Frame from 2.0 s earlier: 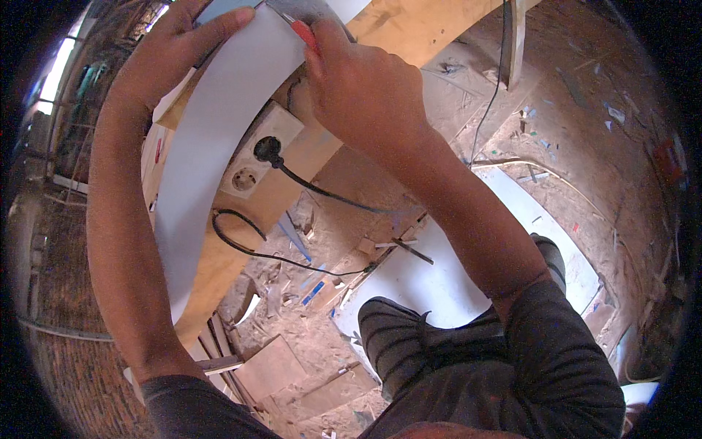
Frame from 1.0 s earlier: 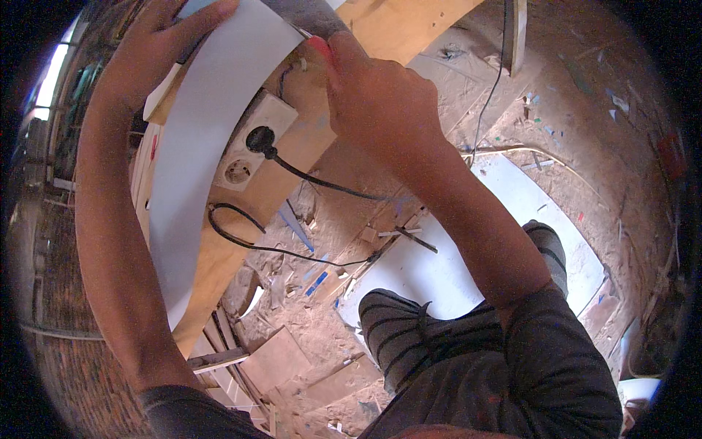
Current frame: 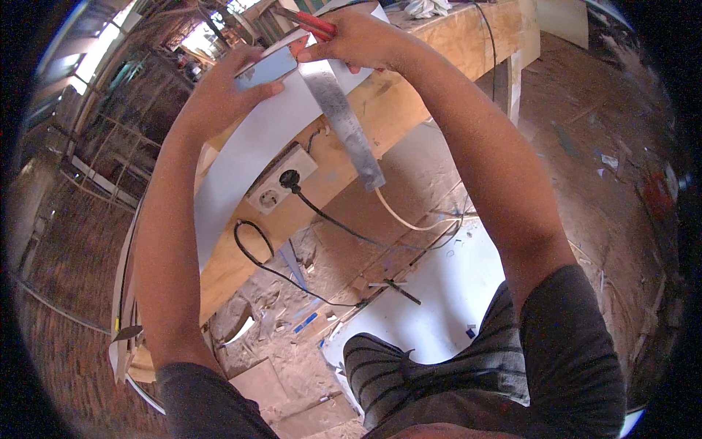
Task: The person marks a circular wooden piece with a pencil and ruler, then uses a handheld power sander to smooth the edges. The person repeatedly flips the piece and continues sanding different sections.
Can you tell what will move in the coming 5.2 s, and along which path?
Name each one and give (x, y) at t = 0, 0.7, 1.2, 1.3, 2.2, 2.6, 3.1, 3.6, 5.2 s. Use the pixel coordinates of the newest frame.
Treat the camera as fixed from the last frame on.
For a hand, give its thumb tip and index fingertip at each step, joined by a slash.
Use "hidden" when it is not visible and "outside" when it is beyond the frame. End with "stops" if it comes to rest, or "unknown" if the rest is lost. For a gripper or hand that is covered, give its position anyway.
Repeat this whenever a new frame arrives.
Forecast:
red utility knife: (315, 23) (306, 28) (301, 31) (313, 39) (303, 51) (303, 51) (302, 50) (303, 52) (549, 243)
steel try square with blue-grey handle: (329, 97) (315, 65) (304, 43) stops
long white laminate strip with dark back: (219, 192) (224, 214) (190, 250) (190, 240) (180, 255) (182, 256) (182, 260) (180, 274) hidden
left hand: (276, 84)/(250, 66) (249, 137)/(229, 143) (266, 123)/(245, 123) (269, 116)/(248, 117) (271, 109)/(247, 122) (271, 110)/(242, 123) (276, 111)/(248, 124) (277, 115)/(247, 128) unknown
right hand: (293, 60)/(315, 54) outside (308, 71)/(307, 49) (322, 72)/(326, 44) (316, 75)/(325, 57) (317, 75)/(328, 57) (312, 78)/(326, 52) (321, 70)/(326, 57) (543, 263)/(549, 246)

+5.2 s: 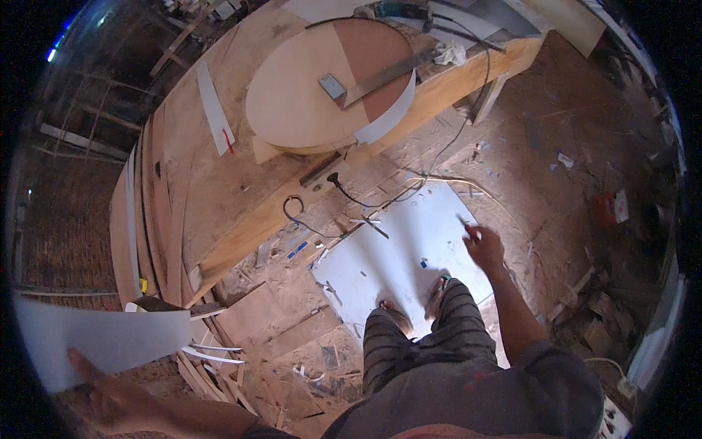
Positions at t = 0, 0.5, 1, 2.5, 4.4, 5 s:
red utility knife: (469, 229) (451, 265) (285, 301) hidden (198, 135) (210, 165)
long white laminate strip with dark back: (99, 340) (90, 409) hidden (244, 27) (162, 202) (197, 186)
right hand: (464, 239)/(469, 231) (447, 279)/(453, 273) (276, 355)/(278, 326) unknown

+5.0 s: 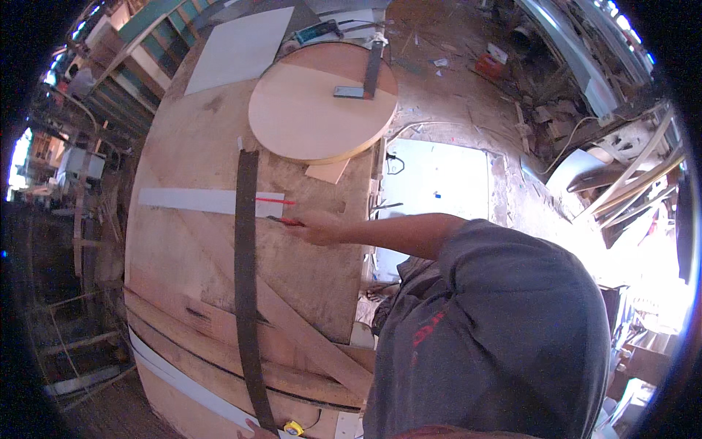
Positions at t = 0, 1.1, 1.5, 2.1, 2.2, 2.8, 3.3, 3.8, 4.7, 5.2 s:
red utility knife: (290, 222) (484, 116) (428, 98) (390, 67) (379, 69) (370, 75) (366, 38) (387, 69) (375, 32) (351, 19)
steel try square with blue-grey handle: (372, 77) (372, 77) (372, 77) (372, 77) (373, 80) (362, 81) (358, 48) stops
round wooden disc: (322, 102) (322, 102) (322, 102) (322, 102) (326, 105) (326, 107) (326, 110) (324, 112) (310, 76) (274, 67)
long white laminate strip with dark back: (246, 291) (258, 214) stops
left hand: (238, 397)/(227, 404) (307, 134)/(289, 134) (290, 186)/(278, 197) (350, 177)/(349, 186) (353, 175)/(355, 184) (364, 174)/(372, 179) (358, 175)/(367, 178) (344, 175)/(358, 178) (289, 133)/(304, 140) (242, 111)/(262, 103)
right hand: (287, 231)/(290, 225) (474, 116)/(477, 121) (416, 107)/(420, 110) (389, 76)/(387, 73) (385, 79)/(379, 74) (377, 78)/(367, 70) (368, 47)/(363, 40) (377, 70)/(382, 74) (356, 39)/(349, 44) (338, 30)/(330, 35)

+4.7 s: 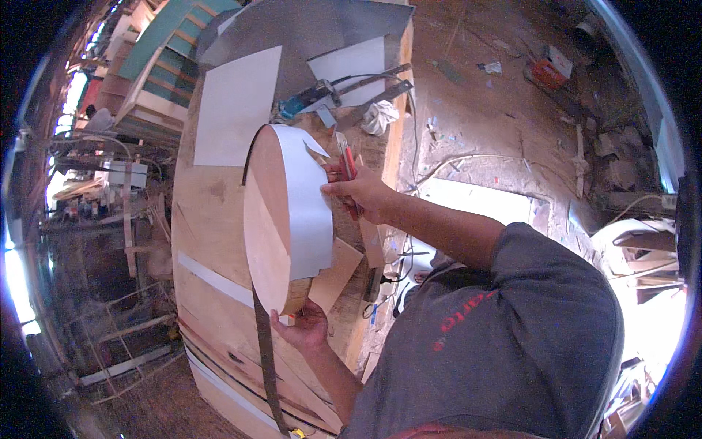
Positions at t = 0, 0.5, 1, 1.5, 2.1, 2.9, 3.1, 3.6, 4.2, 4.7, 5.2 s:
red utility knife: (349, 167) (319, 132) (349, 133) (362, 144) stops
round wooden disc: (285, 217) (246, 209) (241, 202) (272, 211) (217, 229) (131, 304) (120, 303) (234, 236) (338, 238) (336, 231) (336, 229)
left hand: (268, 310)/(288, 294) (224, 305)/(240, 279) (217, 297)/(234, 269) (257, 302)/(266, 276) (209, 302)/(225, 264) (291, 298)/(296, 273) (265, 310)/(259, 277) (232, 319)/(242, 297) (266, 256)/(272, 253) (266, 251)/(267, 253) (332, 218)/(301, 213)
right hand: (321, 187)/(324, 171) (305, 149)/(302, 146) (359, 144)/(346, 131) (340, 128)/(305, 91) (234, 190)/(182, 225) (58, 305)/(38, 321) unknown

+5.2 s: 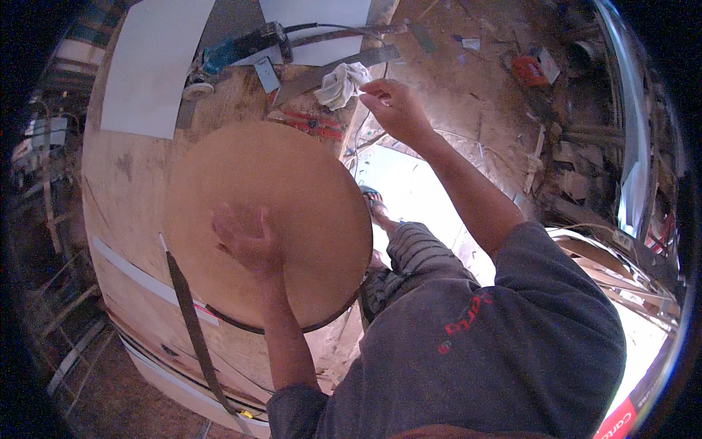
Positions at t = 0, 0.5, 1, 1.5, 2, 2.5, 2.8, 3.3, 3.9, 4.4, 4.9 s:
steel try square with blue-grey handle: (307, 83) (307, 83) (321, 53) (492, 73) (340, 140) (339, 141) (332, 146) (356, 149) (355, 155) (357, 164) (380, 94)
left hand: (263, 212)/(225, 207) (273, 210)/(234, 205) (274, 210)/(236, 207) (269, 197)/(230, 198) (254, 197)/(216, 199) (247, 205)/(214, 205) (242, 208)/(213, 205) (238, 214)/(211, 208) (234, 210)/(208, 206) (233, 205)/(207, 202) (241, 196)/(211, 195)
right hand: (362, 98)/(365, 90) (284, 86)/(287, 70) (241, 76)/(249, 39) (587, 16)/outside (390, 95)/(382, 106) (380, 107)/(376, 117) (375, 114)/(367, 127) (403, 118)/(392, 130) (392, 133)/(379, 147) (378, 146)/(364, 151) (396, 100)/(390, 87)

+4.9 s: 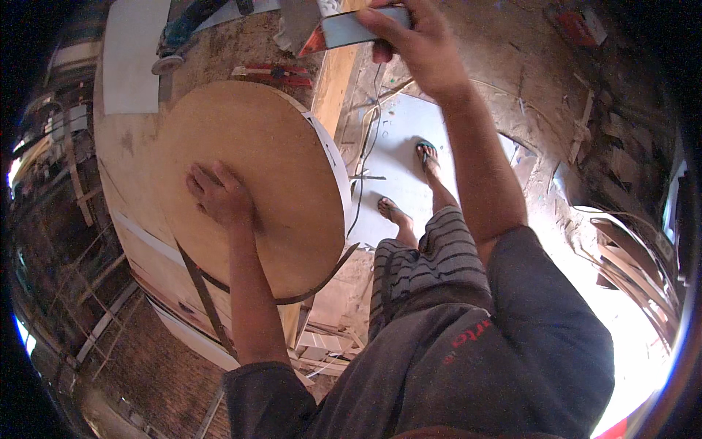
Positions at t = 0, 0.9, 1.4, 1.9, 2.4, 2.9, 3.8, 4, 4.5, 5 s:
steel try square with blue-grey handle: (302, 20) (314, 135) (311, 137) (344, 99) (312, 153) (318, 156) (310, 185) (322, 190) (477, 71) (428, 123)
short dark laminate offcut: hidden hidden hidden hidden hidden (362, 161) (284, 201) stops
left hand: (219, 163)/(193, 165) (218, 173)/(193, 174) (216, 174)/(193, 175) (217, 174)/(194, 175) (219, 173)/(193, 172) (218, 173)/(193, 173) (217, 158)/(191, 157) (218, 158)/(192, 159) (222, 160)/(194, 163) (243, 280)/(241, 287)
right hand: (358, 27)/(357, 14) (382, 189)/(368, 174) (372, 183)/(365, 173) (397, 145)/(393, 134) (386, 205)/(382, 195) (380, 211)/(377, 201) (368, 246)/(367, 232) (375, 250)/(373, 236) (462, 184)/(467, 148) (379, 168)/(386, 139)

